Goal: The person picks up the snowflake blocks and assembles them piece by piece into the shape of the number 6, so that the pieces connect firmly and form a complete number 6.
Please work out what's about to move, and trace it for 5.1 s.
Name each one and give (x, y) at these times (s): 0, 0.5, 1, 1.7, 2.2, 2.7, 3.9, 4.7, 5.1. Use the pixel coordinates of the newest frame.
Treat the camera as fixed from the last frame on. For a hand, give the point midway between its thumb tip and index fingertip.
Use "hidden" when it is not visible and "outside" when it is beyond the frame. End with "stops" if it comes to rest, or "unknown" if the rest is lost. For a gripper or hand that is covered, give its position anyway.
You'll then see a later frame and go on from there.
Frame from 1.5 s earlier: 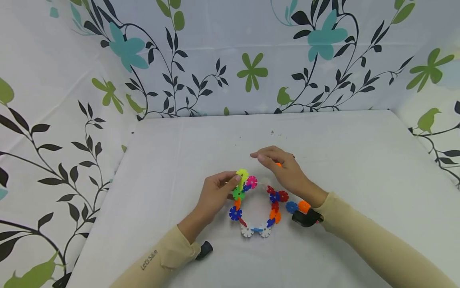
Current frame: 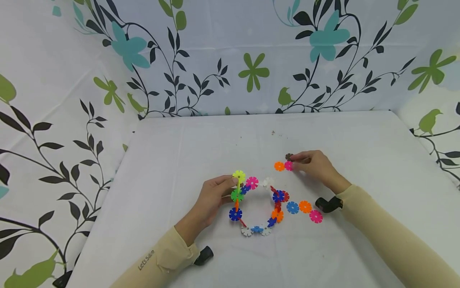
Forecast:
pink snowflake block: (289, 166) (289, 165) (275, 165) (256, 156) (248, 162) (246, 165) (244, 171) stops
right hand: (287, 162) (286, 165) (273, 163) (255, 154) (247, 161) (244, 163) (242, 168) (243, 163) (249, 159)

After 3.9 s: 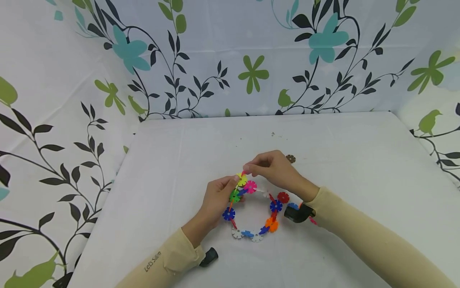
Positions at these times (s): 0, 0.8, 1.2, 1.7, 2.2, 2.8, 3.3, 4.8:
red snowflake block: (283, 197) (283, 197) (283, 197) (283, 197) (283, 197) (283, 197) (282, 197) (266, 170)
right hand: (242, 169) (242, 165) (249, 160) (277, 153) (291, 153) (283, 178) (279, 194) (264, 167)

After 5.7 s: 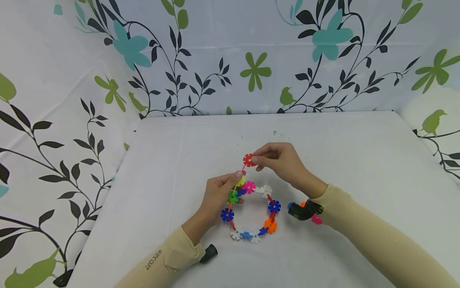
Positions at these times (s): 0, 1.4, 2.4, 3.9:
pink snowflake block: (244, 169) (238, 175) (235, 176) (233, 175)
red snowflake block: (249, 160) (242, 166) (237, 165) (236, 164)
left hand: (240, 175) (238, 169) (234, 170) (233, 168)
right hand: (249, 157) (243, 164) (285, 150) (302, 199)

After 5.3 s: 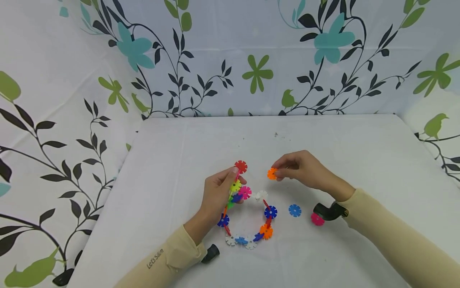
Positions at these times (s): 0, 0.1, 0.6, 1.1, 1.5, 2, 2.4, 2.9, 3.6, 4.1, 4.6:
multicolored snowflake block assembly: (247, 214) (247, 214) (247, 215) (247, 215) (247, 215) (248, 215) (248, 216) (249, 218) (252, 222) (252, 225) (253, 227)
yellow snowflake block: (236, 186) (236, 186) (236, 187) (237, 187) (237, 186) (237, 187) (238, 187) (238, 190) (239, 194) (235, 197) (235, 199)
pink snowflake block: (237, 177) (237, 177) (238, 178) (238, 177) (238, 177) (238, 177) (239, 178) (239, 181) (241, 185) (237, 189) (237, 191)
red snowflake block: (241, 167) (241, 167) (241, 168) (242, 168) (242, 167) (242, 167) (242, 168) (243, 170) (242, 175) (240, 181) (240, 183)
orange snowflake block: (272, 174) (267, 170) (252, 159) (250, 157) (251, 160) (251, 162) (249, 163) (249, 165) (250, 170) (245, 174) (246, 176)
right hand: (270, 172) (265, 169) (252, 157) (249, 156) (251, 160) (249, 162) (248, 162) (249, 165) (250, 169) (268, 157) (300, 160)

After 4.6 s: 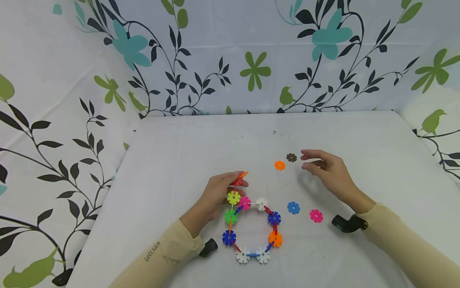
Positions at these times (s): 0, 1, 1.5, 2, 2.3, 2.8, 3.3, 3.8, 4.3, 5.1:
light blue snowflake block: (293, 207) (293, 207) (293, 207) (292, 207) (291, 208) (276, 188) (264, 180) (254, 176) stops
right hand: (298, 158) (294, 184) (290, 198) (290, 208) (288, 207) (273, 187) (262, 178) (253, 173) stops

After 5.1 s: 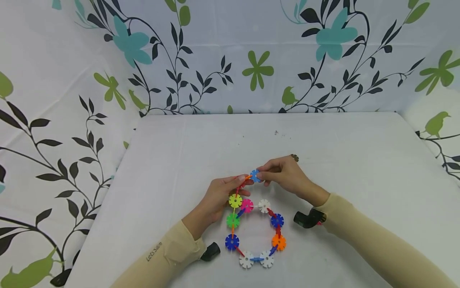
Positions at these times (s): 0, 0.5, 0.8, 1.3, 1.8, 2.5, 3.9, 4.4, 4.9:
red snowflake block: (242, 185) (241, 185) (241, 186) (241, 188) (237, 189) stops
orange snowflake block: (248, 178) (247, 177) (247, 178) (248, 181) (243, 182) stops
light blue snowflake block: (256, 176) (255, 176) (254, 176) (253, 179) (249, 176) stops
pink snowflake block: (319, 220) (319, 220) (319, 220) (319, 220) (319, 220) (319, 220) (318, 217) (312, 215) (287, 197)
right hand: (253, 174) (252, 173) (250, 174) (250, 175) (266, 163) (299, 168) (313, 215) (309, 213) (285, 195)

